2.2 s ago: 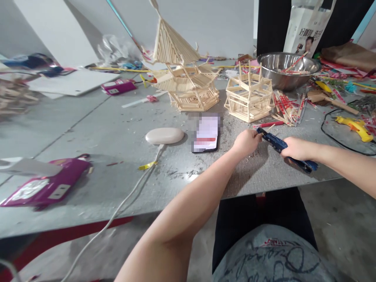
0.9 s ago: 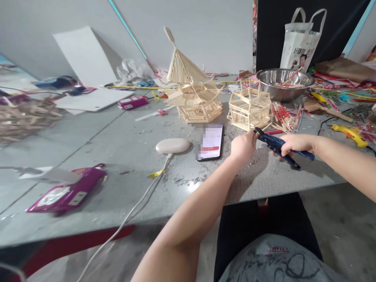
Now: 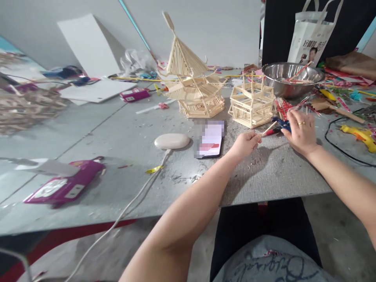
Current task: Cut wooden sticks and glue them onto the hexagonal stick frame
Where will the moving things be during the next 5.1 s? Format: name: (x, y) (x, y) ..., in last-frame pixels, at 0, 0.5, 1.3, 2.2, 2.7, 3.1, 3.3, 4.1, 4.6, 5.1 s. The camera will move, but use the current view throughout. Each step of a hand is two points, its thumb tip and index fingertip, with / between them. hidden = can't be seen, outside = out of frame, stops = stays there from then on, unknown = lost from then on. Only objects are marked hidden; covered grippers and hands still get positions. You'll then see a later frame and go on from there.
short wooden stick: hidden hidden hidden hidden (264, 142) (268, 140) (268, 140) (298, 126) (304, 116) (285, 123)
longer wooden stick: (268, 129) (266, 136) (271, 152) (269, 156) (272, 150) (273, 146) stops
left hand: (261, 136)/(260, 144) (265, 139)/(264, 148) (270, 149)/(264, 157) (271, 151)/(262, 158) (263, 141)/(263, 145) (269, 145)/(266, 151) (267, 142)/(266, 147) (258, 135)/(260, 136) (252, 124)/(254, 126) (261, 122)/(262, 124)
right hand: (281, 131)/(283, 115) (270, 139)/(269, 140) (270, 152)/(275, 154) (274, 162)/(276, 159) (268, 147)/(266, 144) (271, 140)/(267, 141) (272, 139)/(270, 140) (296, 130)/(295, 139) (300, 117)/(297, 123) (289, 124)/(286, 123)

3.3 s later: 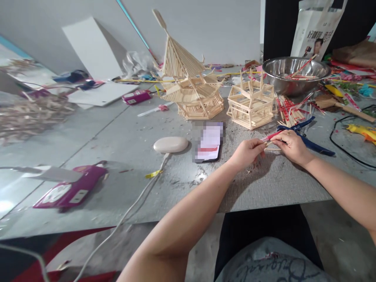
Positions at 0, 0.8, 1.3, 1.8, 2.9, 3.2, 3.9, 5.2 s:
hexagonal stick frame: (251, 104) (251, 104) (251, 103) (251, 103) (257, 109) stops
short wooden stick: (268, 143) (300, 129) (307, 117) (286, 124) (274, 108) (274, 107) (271, 105) (278, 98)
left hand: (266, 145)/(266, 151) (257, 137)/(259, 138) (251, 126)/(253, 127) (261, 123)/(262, 125) (277, 139)/(278, 126) (278, 140)/(281, 128) (277, 141)/(281, 134) (272, 134)/(271, 132)
right hand: (271, 142)/(270, 143) (297, 133)/(296, 142) (303, 118)/(300, 124) (290, 126)/(288, 124) (276, 109)/(280, 113) (274, 110)/(279, 111) (271, 110)/(278, 111) (284, 99)/(282, 99)

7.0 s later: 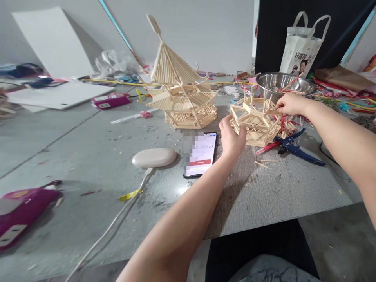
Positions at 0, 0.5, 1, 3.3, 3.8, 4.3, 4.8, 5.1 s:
short wooden stick: (273, 111) (273, 111) (273, 112) (270, 112) (271, 113) (275, 112) (282, 133) (283, 136)
right hand: (280, 111)/(277, 112) (279, 111)/(275, 112) (277, 113)/(276, 115) (274, 115)/(274, 115) (272, 116)/(272, 114) (275, 114)/(273, 115) (282, 139)/(279, 141) (284, 143)/(282, 140)

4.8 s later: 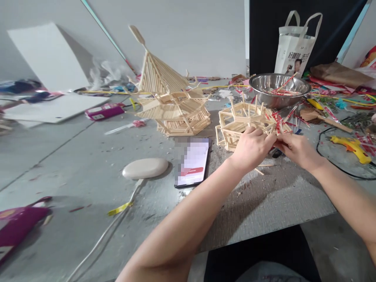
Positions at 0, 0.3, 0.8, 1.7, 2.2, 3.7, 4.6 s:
yellow glue gun: (351, 146) (351, 146) (351, 146) (348, 142) (327, 104) (305, 135) (305, 136)
short wooden stick: (276, 137) (276, 140) (274, 139) (270, 137) (266, 132) (264, 135) (265, 135)
left hand: (274, 141)/(268, 144) (275, 143)/(269, 146) (275, 152)/(274, 154) (269, 137)/(266, 142) (265, 134)/(265, 139) (264, 140)/(264, 142) (265, 138)/(264, 141)
right hand: (275, 143)/(273, 145) (277, 147)/(276, 144) (288, 151)/(287, 149) (352, 148)/(360, 150) (323, 121)/(320, 114) (298, 142)/(296, 147) (298, 142)/(297, 148)

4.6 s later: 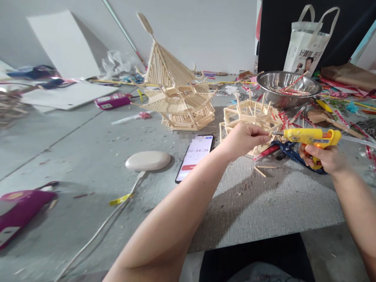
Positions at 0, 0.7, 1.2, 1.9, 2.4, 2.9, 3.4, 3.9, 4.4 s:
yellow glue gun: (314, 140) (315, 139) (316, 139) (311, 141) (310, 142) (309, 142) (309, 143) (360, 123) (327, 122)
short wooden stick: (271, 136) (271, 135) (268, 130) (264, 126) (266, 128) (267, 129) (266, 128) (267, 123) (261, 124)
left hand: (270, 140)/(269, 143) (270, 141)/(270, 142) (270, 131)/(267, 137) (268, 125)/(265, 132) (271, 127)/(266, 133) (271, 128)/(268, 134) (271, 127)/(267, 134) (269, 125)/(266, 132) (267, 126)/(262, 129)
right hand: (306, 147)/(303, 152) (306, 147)/(303, 151) (307, 147)/(304, 150) (303, 149)/(301, 152) (301, 151)/(300, 153) (300, 151)/(300, 155) (300, 152)/(301, 157) (354, 129)/(339, 130) (313, 128)/(315, 133)

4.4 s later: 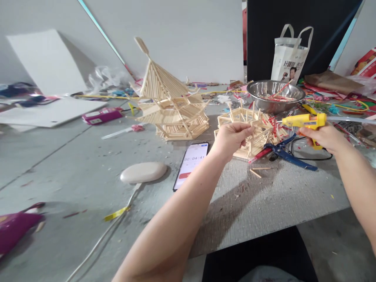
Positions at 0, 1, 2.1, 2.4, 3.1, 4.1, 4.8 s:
yellow glue gun: (307, 123) (287, 116) (291, 117) (306, 114) (341, 153) (340, 153) hidden
short wooden stick: (253, 128) (254, 132) (255, 132) (254, 132) (261, 130) (267, 135) (275, 125)
left hand: (258, 129)/(254, 133) (256, 134)/(257, 137) (256, 134)/(256, 136) (255, 134)/(256, 137) (263, 130)/(257, 137) (270, 133)/(262, 139) (263, 137)/(259, 145)
right hand: (298, 129)/(301, 133) (279, 125)/(289, 128) (284, 126)/(294, 130) (297, 121)/(302, 126) (336, 145)/(353, 153) (270, 140)/(269, 140) (278, 125)/(279, 129)

